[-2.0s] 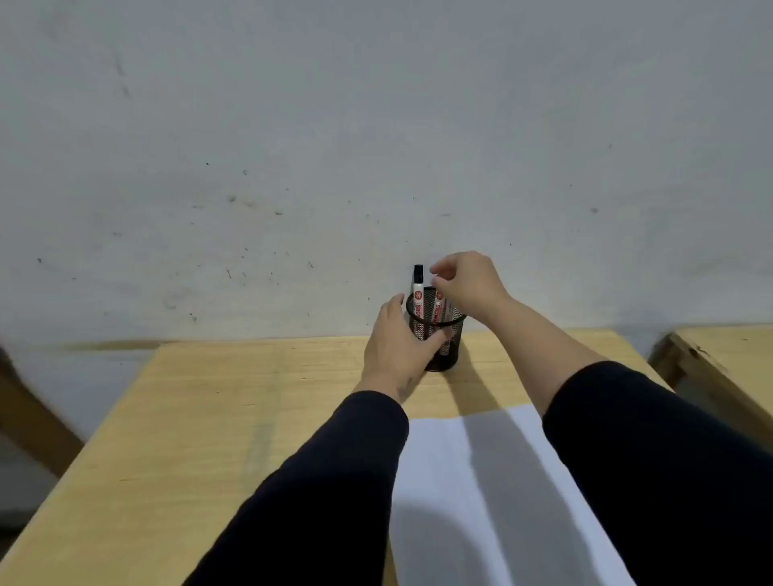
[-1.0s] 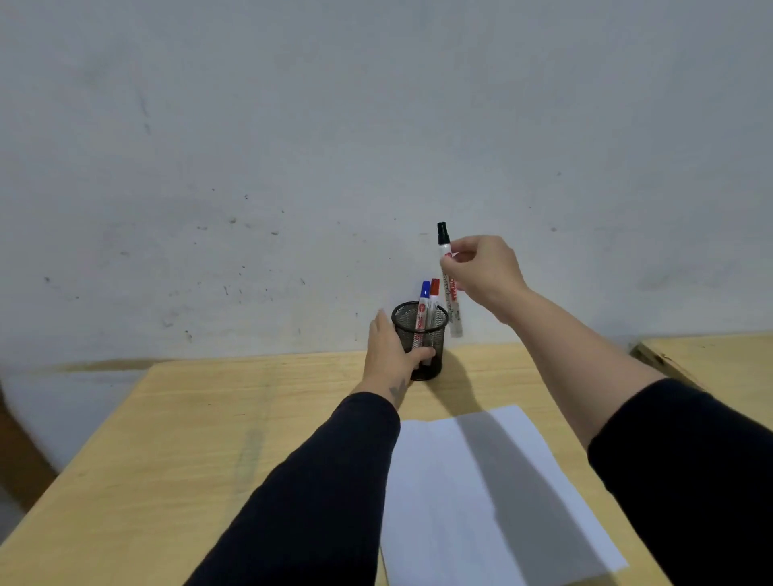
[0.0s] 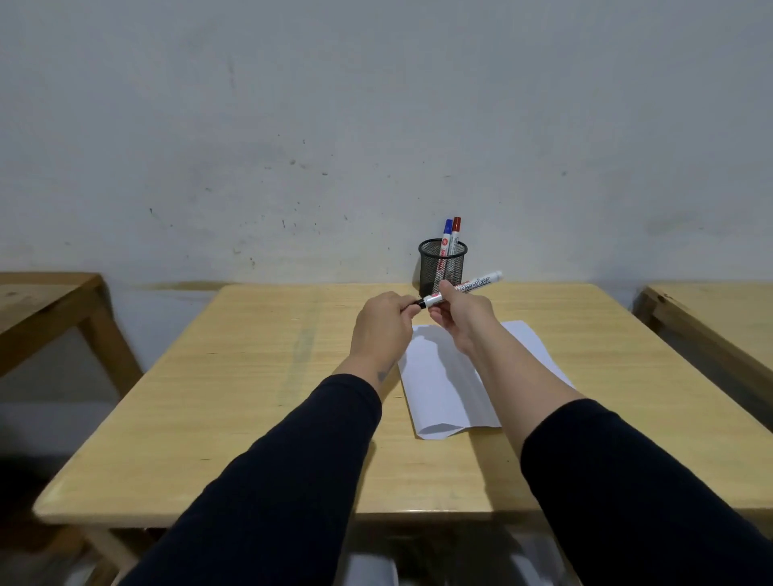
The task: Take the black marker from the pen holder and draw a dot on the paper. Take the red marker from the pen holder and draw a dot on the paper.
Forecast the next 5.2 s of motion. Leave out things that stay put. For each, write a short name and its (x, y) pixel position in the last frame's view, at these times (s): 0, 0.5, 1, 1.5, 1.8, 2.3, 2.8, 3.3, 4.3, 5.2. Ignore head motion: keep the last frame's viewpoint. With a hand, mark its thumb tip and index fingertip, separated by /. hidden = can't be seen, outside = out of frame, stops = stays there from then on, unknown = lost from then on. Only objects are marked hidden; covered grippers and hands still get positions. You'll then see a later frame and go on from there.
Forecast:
black marker: (459, 290) (460, 272) (441, 287) (429, 296) (424, 299) (434, 294) (457, 269) (463, 255) (447, 239) (459, 241)
black marker cap: (418, 304) (400, 308) (384, 323) (384, 323) (384, 323) (384, 323) (389, 296) (413, 272) (424, 242) (464, 229)
left hand: (412, 302)/(417, 303) (393, 303)/(405, 312) (401, 334)/(369, 307) (397, 339)/(369, 312) (392, 338)/(368, 311) (392, 337)/(369, 312) (389, 298)/(396, 296) (413, 275)/(422, 275) (421, 240)/(429, 240) (462, 269)/(433, 244)
right hand: (440, 285)/(433, 298) (444, 268)/(436, 276) (419, 280)/(417, 293) (402, 300)/(404, 316) (401, 304)/(404, 323) (409, 294)/(407, 312) (433, 275)/(432, 275) (438, 264)/(440, 260) (456, 242)/(451, 237) (450, 245)/(458, 241)

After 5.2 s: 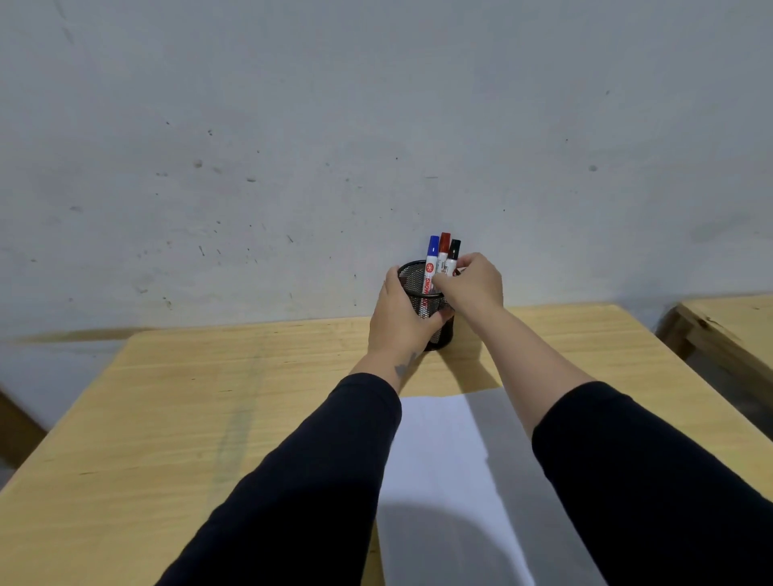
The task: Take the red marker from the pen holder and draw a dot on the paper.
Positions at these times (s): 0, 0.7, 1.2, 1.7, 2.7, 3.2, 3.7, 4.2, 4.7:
black marker: (449, 271) (433, 291) stops
red marker: (441, 269) (447, 190) (467, 294) (430, 297) (448, 345) (421, 357) (411, 364) (434, 353) (471, 300)
red marker cap: (444, 242) (459, 139) (434, 256) (373, 298) (343, 399) (346, 391) (346, 391) (346, 391) (363, 332)
left hand: (454, 308)/(414, 271) (451, 311)/(409, 270) (420, 263)/(419, 218) (368, 300)/(380, 295) (347, 400)/(351, 393) (382, 423)/(338, 372) (382, 422)/(340, 371) (376, 407)/(338, 371) (359, 338)/(369, 330)
right hand: (436, 273)/(447, 266) (445, 168)/(447, 165) (446, 274)/(441, 272) (437, 298)/(435, 325) (419, 328)/(410, 353) (383, 344)/(381, 369) (382, 370)/(380, 400) (401, 352)/(397, 374) (426, 311)/(428, 303)

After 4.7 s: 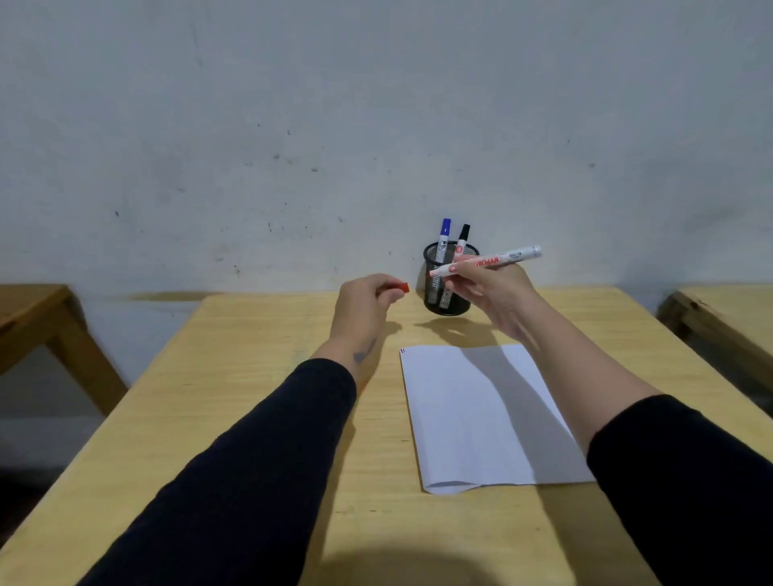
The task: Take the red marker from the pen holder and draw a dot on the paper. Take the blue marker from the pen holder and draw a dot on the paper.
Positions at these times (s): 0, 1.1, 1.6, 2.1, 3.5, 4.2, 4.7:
red marker: (486, 261) (485, 251) (480, 218) (471, 242) hidden (461, 269) (461, 269)
blue marker: (440, 256) (440, 256) (440, 256) (440, 256) (449, 249) (459, 197) (462, 260)
red marker cap: (400, 288) (424, 263) (453, 200) (475, 216) hidden (472, 233) (472, 233)
blue marker cap: (446, 226) (446, 226) (446, 226) (446, 226) (454, 228) (455, 154) (431, 256)
left hand: (396, 292)/(404, 287) (421, 265)/(430, 265) (437, 236)/(420, 207) (468, 280)/(439, 259) (462, 277)/(437, 262) (458, 274)/(419, 245) (429, 248)/(430, 253)
right hand: (450, 269)/(452, 264) (447, 256)/(445, 270) (473, 212)/(472, 205) (471, 238)/(472, 236) (462, 242)/(459, 239) (457, 181)/(456, 172) (463, 256)/(451, 249)

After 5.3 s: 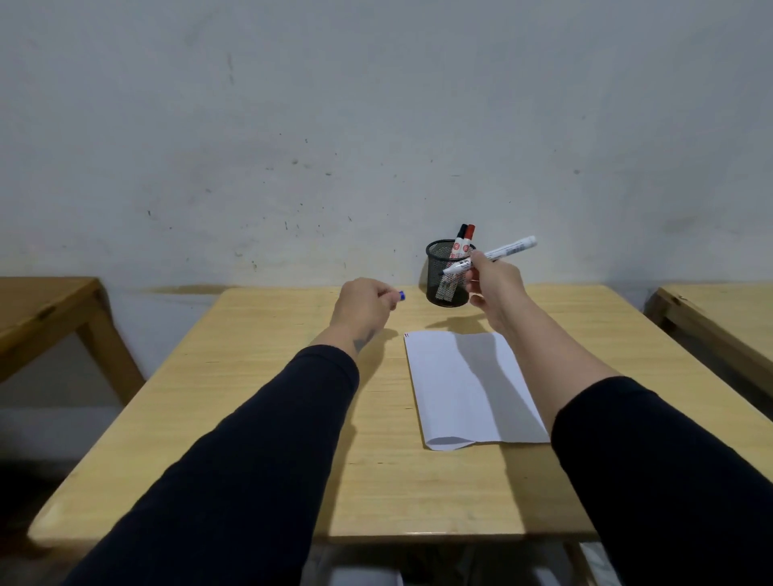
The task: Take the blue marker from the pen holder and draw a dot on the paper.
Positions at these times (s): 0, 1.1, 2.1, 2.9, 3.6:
blue marker: (489, 256) (448, 309) (490, 209) (458, 237) (443, 239)
blue marker cap: (400, 296) (392, 335) (414, 228) (431, 235) (446, 212)
left hand: (394, 292)/(400, 304) (417, 348)/(382, 319) (409, 234)/(418, 230) (426, 232)/(434, 237) (461, 278)/(437, 256)
right hand: (469, 253)/(464, 268) (427, 311)/(425, 326) (457, 217)/(463, 215) (461, 226)/(477, 221) (447, 232)/(447, 236)

